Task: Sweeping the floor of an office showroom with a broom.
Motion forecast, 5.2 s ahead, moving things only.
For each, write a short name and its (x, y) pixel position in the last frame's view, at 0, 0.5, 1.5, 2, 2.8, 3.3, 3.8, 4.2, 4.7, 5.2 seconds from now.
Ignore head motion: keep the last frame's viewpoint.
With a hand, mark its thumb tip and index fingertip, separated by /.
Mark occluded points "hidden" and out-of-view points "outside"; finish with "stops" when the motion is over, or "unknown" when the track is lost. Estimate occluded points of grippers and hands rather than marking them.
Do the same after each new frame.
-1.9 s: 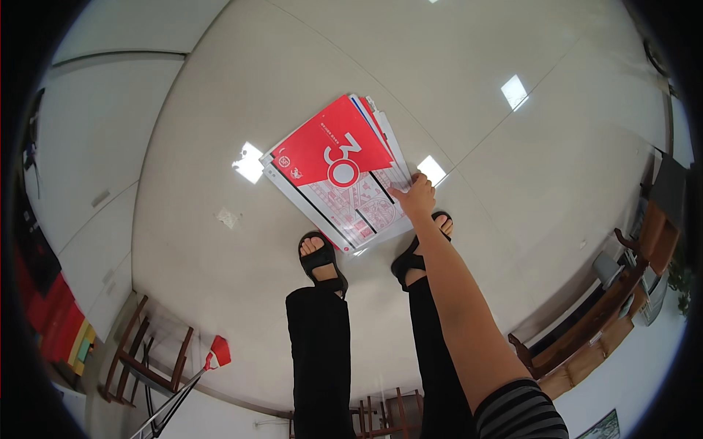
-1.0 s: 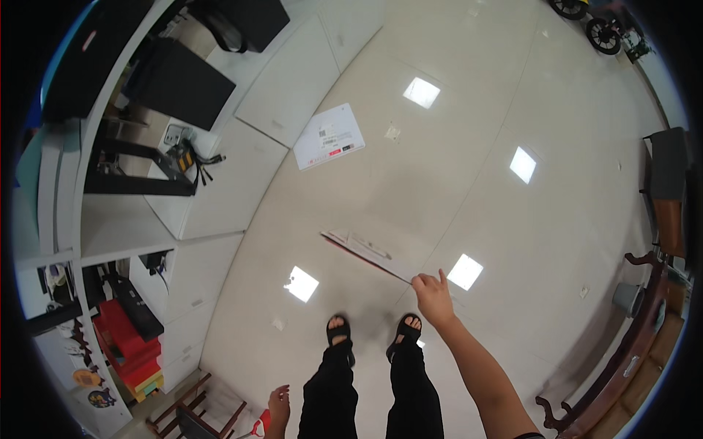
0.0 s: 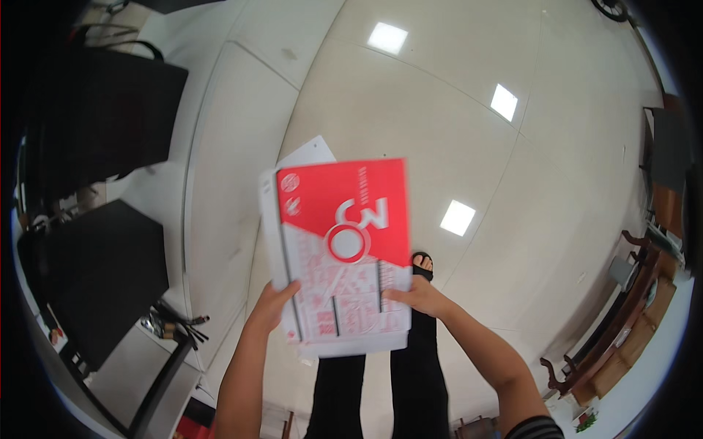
stack of red and white courier envelopes: (341, 258) (300, 303) (310, 303) (277, 229) (459, 416) (439, 353) hidden hidden hidden hidden
white envelope with shipping label: (311, 155) (306, 188) (405, 195) (340, 289) (385, 393) (398, 373) outside hidden hidden hidden
left hand: (300, 286)/(300, 277) (281, 321)/(276, 317) (287, 320)/(283, 312) (295, 320)/(291, 301) (307, 432)/(308, 394) (345, 403)/(334, 361) outside/(192, 403) (139, 433)/(129, 406) (199, 424)/(190, 407) outside/(203, 421)
right hand: (390, 292)/(388, 287) (341, 198)/(355, 189) (435, 239)/(438, 226) (340, 365)/(357, 345) outside/(458, 405) (445, 395)/(459, 369) outside unknown

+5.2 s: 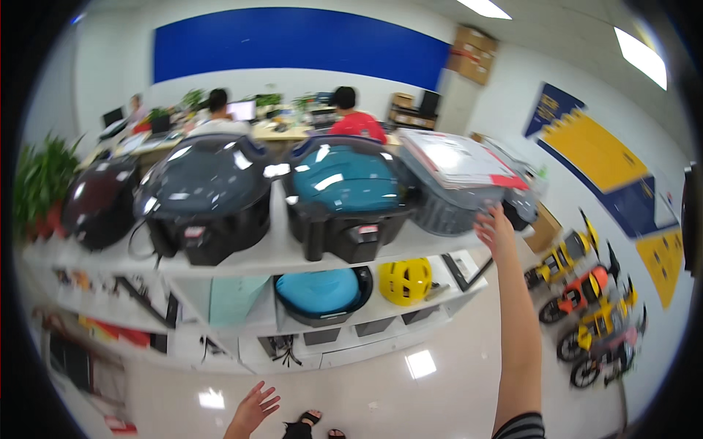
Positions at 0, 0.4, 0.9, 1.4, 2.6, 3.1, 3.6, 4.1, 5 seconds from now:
red broom with metal handle: (119, 423) (119, 423) (119, 423) (119, 423) (115, 416) outside outside outside hidden
left hand: (256, 394)/(262, 385) outside unknown
right hand: (497, 209)/(487, 210) (304, 428)/(292, 435) unknown

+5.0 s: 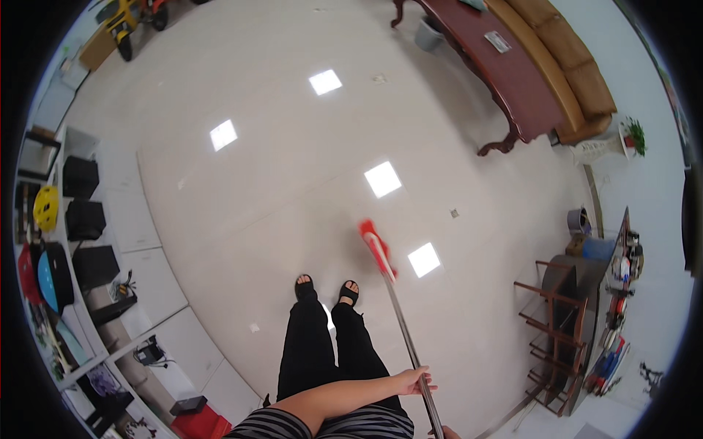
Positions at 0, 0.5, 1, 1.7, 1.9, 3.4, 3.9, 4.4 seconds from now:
red broom with metal handle: (402, 324) (382, 245) (385, 227) (383, 169) (447, 223) (522, 210) (474, 144) (435, 77)
left hand: (429, 365)/(431, 375) (378, 281)/(376, 287) (390, 313)/(384, 313) (370, 238)/(361, 241) (414, 281)/(405, 292) (322, 176)/(327, 180) (240, 238)/(242, 244) (444, 152)/(442, 167)
right hand: (431, 437)/(430, 432) (358, 300)/(368, 307) (359, 377)/(362, 375) (367, 298)/(365, 291) (419, 357)/(417, 351) (498, 260)/(498, 263) (442, 204)/(443, 205) (461, 171)/(456, 172)

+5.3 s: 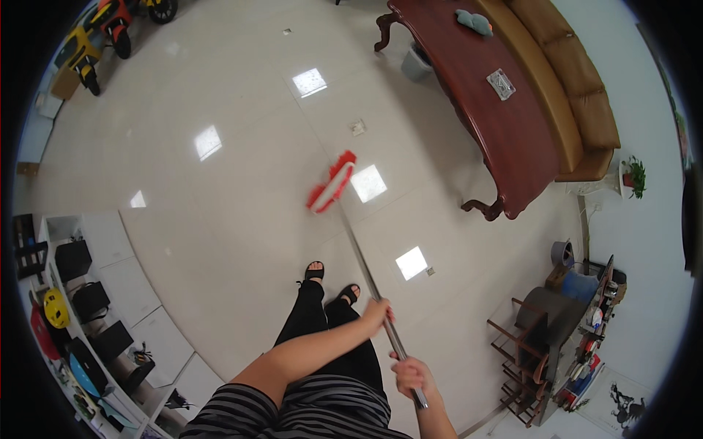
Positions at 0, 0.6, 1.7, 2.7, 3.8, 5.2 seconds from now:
red broom with metal handle: (367, 274) (373, 225) (380, 166) (469, 153) (435, 107) (335, 83)
left hand: (388, 300)/(387, 306) (377, 237)/(374, 241) (371, 190)/(376, 204) (266, 268)/(268, 266) (305, 285)/(306, 283) (377, 100)/(374, 108)
right hand: (401, 363)/(395, 356) (386, 278)/(391, 279) (371, 213)/(378, 212) (450, 172)/(452, 172) (435, 141)/(437, 145) (415, 81)/(404, 81)

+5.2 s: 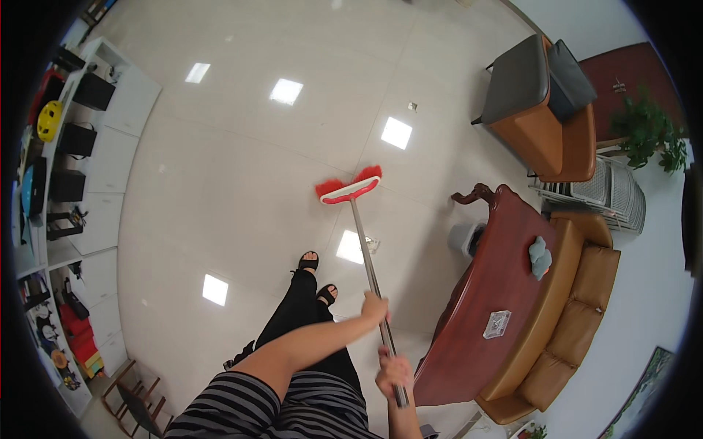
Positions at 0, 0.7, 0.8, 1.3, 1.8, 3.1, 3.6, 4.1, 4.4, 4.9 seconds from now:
red broom with metal handle: (368, 266) (367, 253) (380, 253) (464, 291) (456, 235) (354, 222) (322, 216) (400, 113) (369, 197) (411, 89)
left hand: (384, 298)/(376, 299) (374, 274)/(372, 279) (389, 284)/(381, 284) (459, 310)/(459, 314) (461, 269)/(455, 274) (380, 237)/(385, 241) (356, 204)/(358, 205) (432, 121)/(435, 126) (384, 200)/(385, 205) (431, 96)/(433, 99)
right hand: (398, 358)/(391, 351) (392, 321)/(389, 315) (412, 335)/(408, 329) (469, 333)/(474, 337) (488, 316)/(483, 309) (433, 251)/(433, 257) (385, 189)/(395, 183) (493, 138)/(483, 144) (428, 182)/(423, 189) (474, 96)/(471, 100)

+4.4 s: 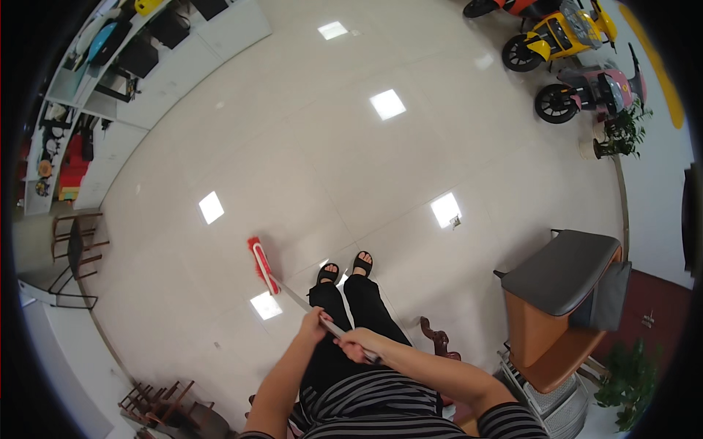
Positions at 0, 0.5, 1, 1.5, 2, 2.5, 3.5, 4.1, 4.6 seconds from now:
red broom with metal handle: (305, 305) (417, 251) (276, 267) (201, 252) (313, 177) (223, 213) (166, 147) (252, 111) (214, 124)
left hand: (326, 308)/(323, 312) (437, 263)/(434, 268) (308, 285)/(307, 287) (219, 251)/(226, 253) (364, 191)/(376, 204) (257, 224)/(266, 232) (193, 152)/(198, 159) (293, 117)/(298, 130) (238, 139)/(242, 150)
right hand: (344, 344)/(338, 343) (449, 318)/(446, 315) (327, 348)/(323, 340) (217, 262)/(224, 260) (341, 225)/(336, 221) (249, 235)/(253, 232) (185, 149)/(189, 146) (265, 105)/(260, 108) (198, 143)/(205, 148)

